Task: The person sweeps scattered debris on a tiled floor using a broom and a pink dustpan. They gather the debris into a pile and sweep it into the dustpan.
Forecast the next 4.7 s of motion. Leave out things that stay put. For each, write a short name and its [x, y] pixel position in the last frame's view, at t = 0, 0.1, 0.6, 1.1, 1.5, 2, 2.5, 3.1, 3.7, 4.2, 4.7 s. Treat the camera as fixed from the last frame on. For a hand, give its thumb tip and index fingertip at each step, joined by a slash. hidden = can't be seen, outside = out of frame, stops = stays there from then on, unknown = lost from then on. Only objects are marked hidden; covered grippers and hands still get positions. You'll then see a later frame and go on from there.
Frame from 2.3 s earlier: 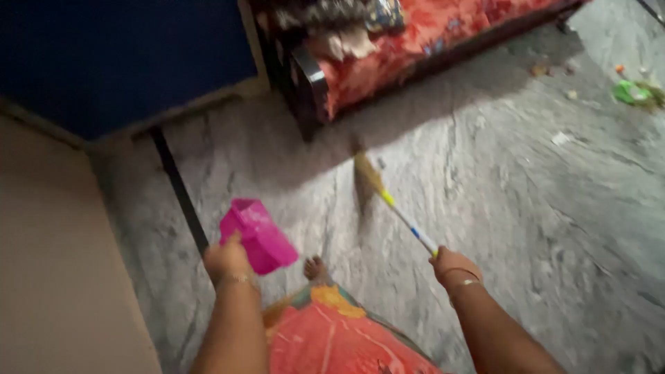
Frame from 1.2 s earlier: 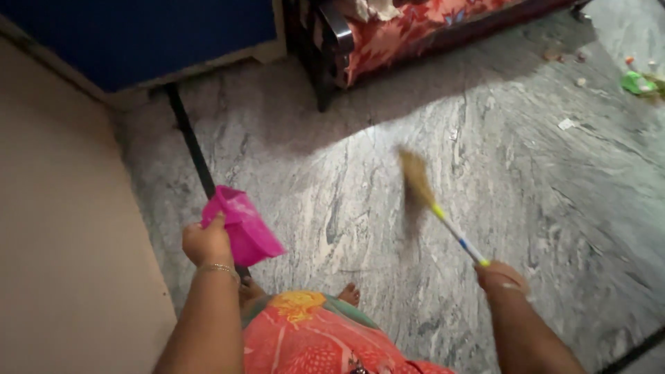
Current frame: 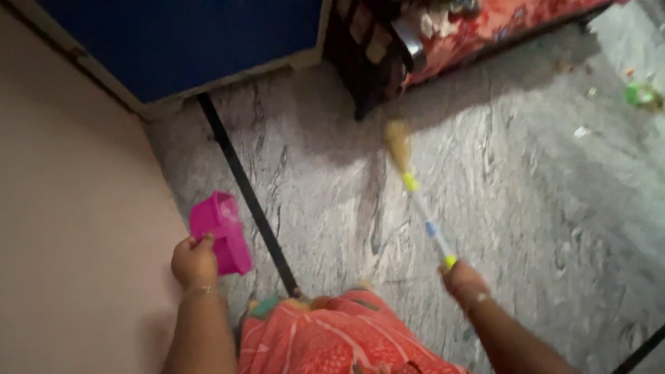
grass broom with yellow and white handle: [410, 183] [352, 182] [315, 172] [287, 123] [253, 109] [371, 82] [294, 186] [411, 142] [411, 207] [447, 176] [491, 210]
pink dustpan: [220, 233] [210, 224] [202, 205] [220, 164] [248, 192] [256, 190] [265, 179] [278, 210] [310, 185] [379, 196] [403, 143]
left hand: [209, 233]/[198, 240] [203, 224]/[195, 234] [198, 202]/[187, 207] [212, 175]/[207, 184] [243, 207]/[245, 214] [248, 202]/[249, 214] [258, 173]/[247, 182] [277, 203]/[265, 218] [327, 194]/[315, 204] [373, 185]/[367, 196] [396, 138]/[386, 149]
right hand: [440, 266]/[454, 272] [411, 266]/[424, 268] [386, 199]/[400, 200] [359, 183]/[369, 179] [318, 143]/[324, 141] [384, 124]/[386, 135] [373, 210]/[376, 204] [442, 222]/[454, 228] [496, 244]/[498, 244] [517, 252]/[526, 253] [571, 258]/[577, 261]

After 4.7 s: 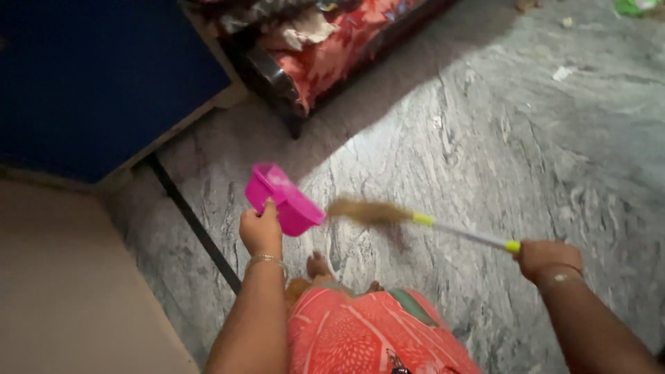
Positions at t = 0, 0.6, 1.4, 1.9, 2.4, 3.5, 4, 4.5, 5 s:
grass broom with yellow and white handle: [422, 219] [440, 212] [351, 181] [463, 80] [395, 85] [395, 151] [519, 65] [489, 118] [468, 141]
pink dustpan: [284, 199] [304, 174] [293, 178] [328, 133] [347, 122] [366, 65] [379, 62] [409, 32] [431, 37]
left hand: [270, 200]/[268, 212] [287, 176]/[282, 185] [292, 157]/[289, 167] [320, 128]/[316, 142] [328, 121]/[327, 139] [359, 63]/[342, 69] [379, 55]/[365, 65] [401, 29]/[392, 42] [412, 35]/[403, 41]
right hand: [515, 256]/[526, 255] [526, 245]/[532, 246] [439, 202]/[446, 202] [500, 148]/[514, 154] [462, 123]/[470, 124] [472, 174]/[478, 175] [539, 132]/[553, 144] [564, 148]/[573, 154] [548, 189]/[566, 197]

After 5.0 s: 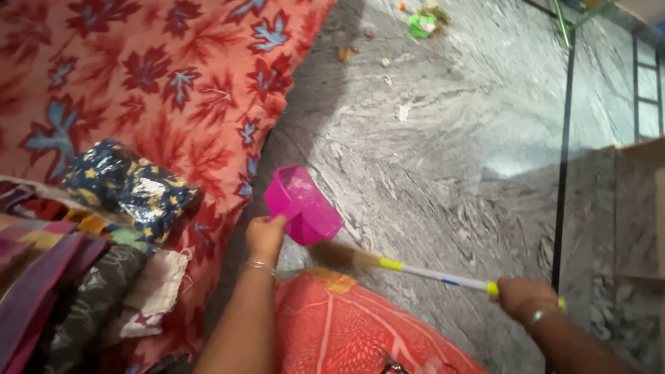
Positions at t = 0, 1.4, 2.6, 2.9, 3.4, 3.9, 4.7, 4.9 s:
grass broom with yellow and white handle: [391, 265] [444, 109] [443, 51] [457, 139] [348, 85] [456, 84] [464, 12] [498, 27]
pink dustpan: [302, 205] [346, 101] [315, 50] [320, 53] [289, 73] [323, 58] [375, 36] [405, 25]
white paper scrap: [403, 112] [403, 112] [402, 13] outside stops
left hand: [283, 216]/[273, 219] [337, 96]/[332, 108] [301, 44]/[299, 54] [303, 52]/[303, 61] [281, 69]/[276, 78] [308, 53]/[308, 62] [368, 29]/[362, 34] [393, 13]/[388, 27]
right hand: [492, 298]/[504, 293] [439, 169]/[440, 171] [431, 115]/[427, 119] [399, 166]/[401, 171] [336, 97]/[334, 101] [419, 128]/[420, 131] [467, 65]/[462, 69] [474, 73]/[474, 74]

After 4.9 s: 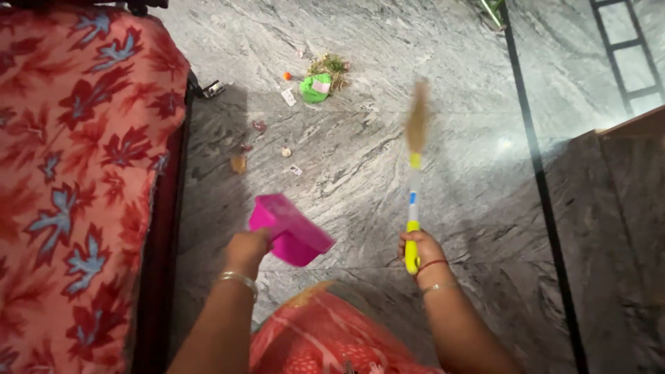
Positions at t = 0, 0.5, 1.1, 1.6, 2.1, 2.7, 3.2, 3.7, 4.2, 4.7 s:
grass broom with yellow and white handle: [416, 161] [379, 221] [396, 244] [314, 206] outside [330, 174] [368, 286] [358, 148] [399, 205] [305, 213]
pink dustpan: [289, 230] [295, 223] [235, 296] [217, 360] outside [278, 328] [288, 319] [307, 293] [309, 278] [258, 292]
small round whitish scrap: [286, 152] [286, 152] [286, 152] [286, 152] [286, 152] [296, 94] [306, 35] outside stops
left hand: [266, 230]/[269, 242] [268, 239]/[268, 247] [218, 311]/[221, 315] outside outside [272, 363]/[280, 360] [291, 344]/[294, 343] [301, 317]/[303, 316] [307, 297]/[302, 301] [258, 309]/[260, 320]
right hand: [405, 234]/[405, 233] [341, 254]/[343, 256] [341, 255]/[342, 258] [353, 295]/[357, 290] [345, 313]/[333, 308] [399, 189]/[407, 180] [428, 216]/[423, 206] [430, 152]/[441, 143] [471, 152]/[473, 144] [412, 202]/[418, 190]

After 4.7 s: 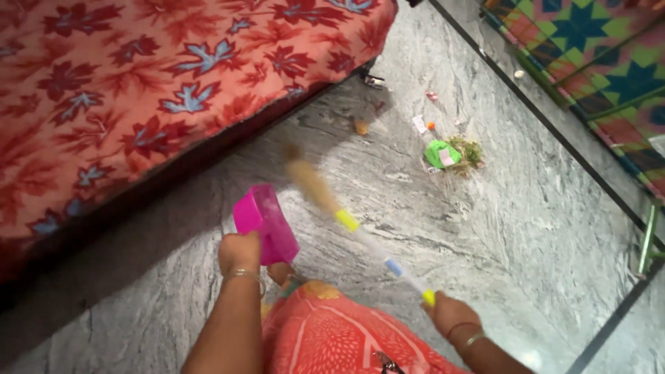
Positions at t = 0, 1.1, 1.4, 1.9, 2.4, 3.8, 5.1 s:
grass broom with yellow and white handle: [347, 220] [372, 131] [261, 197] [309, 106] [342, 119] [442, 127] [451, 122]
pink dustpan: [266, 223] [235, 151] [219, 151] [225, 158] [294, 108] [363, 76] [358, 22]
orange-brown peel: [361, 127] [396, 29] outside stops
left hand: [254, 233]/[245, 241] [233, 148]/[227, 161] [224, 159]/[217, 171] [232, 168]/[220, 183] [287, 113]/[276, 122] [352, 69]/[338, 72] [333, 8]/[333, 19]
right hand: [423, 305]/[437, 304] [416, 206]/[433, 219] [352, 195]/[363, 193] [358, 147]/[369, 149] [419, 161]/[426, 160] [485, 172]/[495, 178] [413, 149]/[418, 155]

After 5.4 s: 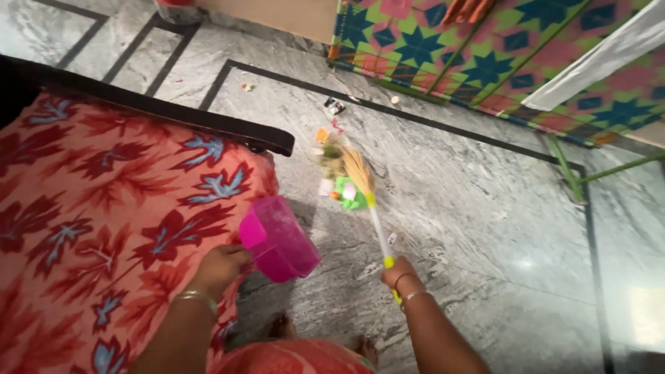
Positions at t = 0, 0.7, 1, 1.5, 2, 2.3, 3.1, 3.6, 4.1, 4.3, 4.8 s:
grass broom with yellow and white handle: [371, 199] [446, 312] [386, 241] [456, 221] [361, 289] [356, 201] [339, 268] [396, 163] [557, 223] [563, 270] [414, 168]
pink dustpan: [279, 239] [332, 209] [318, 227] [337, 227] [306, 245] [301, 259] [288, 250] [335, 246] [424, 195] [416, 193] [370, 168]
green plastic wrapper: [350, 193] [355, 172] [355, 172] [355, 172] [355, 172] [340, 164] [347, 124] stops
clump of green plant stems: [332, 158] [304, 139] stops
white paper scrap: [325, 187] [314, 172] stops
small orange cap: [335, 194] [330, 172] [330, 172] [330, 172] [330, 172] [330, 172] [330, 172] [351, 95] [382, 29] stops
left hand: [250, 254]/[255, 256] [312, 223]/[312, 226] [303, 239]/[305, 239] [332, 237]/[330, 240] [306, 257]/[305, 263] [284, 273]/[287, 277] [283, 252]/[283, 257] [327, 245]/[325, 255] [404, 193]/[400, 202] [396, 196]/[393, 203] [361, 167]/[354, 177]
right hand: [385, 274]/[393, 267] [419, 333]/[422, 336] [390, 304]/[390, 306] [468, 331]/[485, 313] [394, 357]/[397, 360] [388, 269]/[388, 273] [376, 314]/[377, 321] [448, 241]/[443, 233] [540, 269]/[539, 269] [540, 283]/[545, 286] [443, 224]/[437, 221]

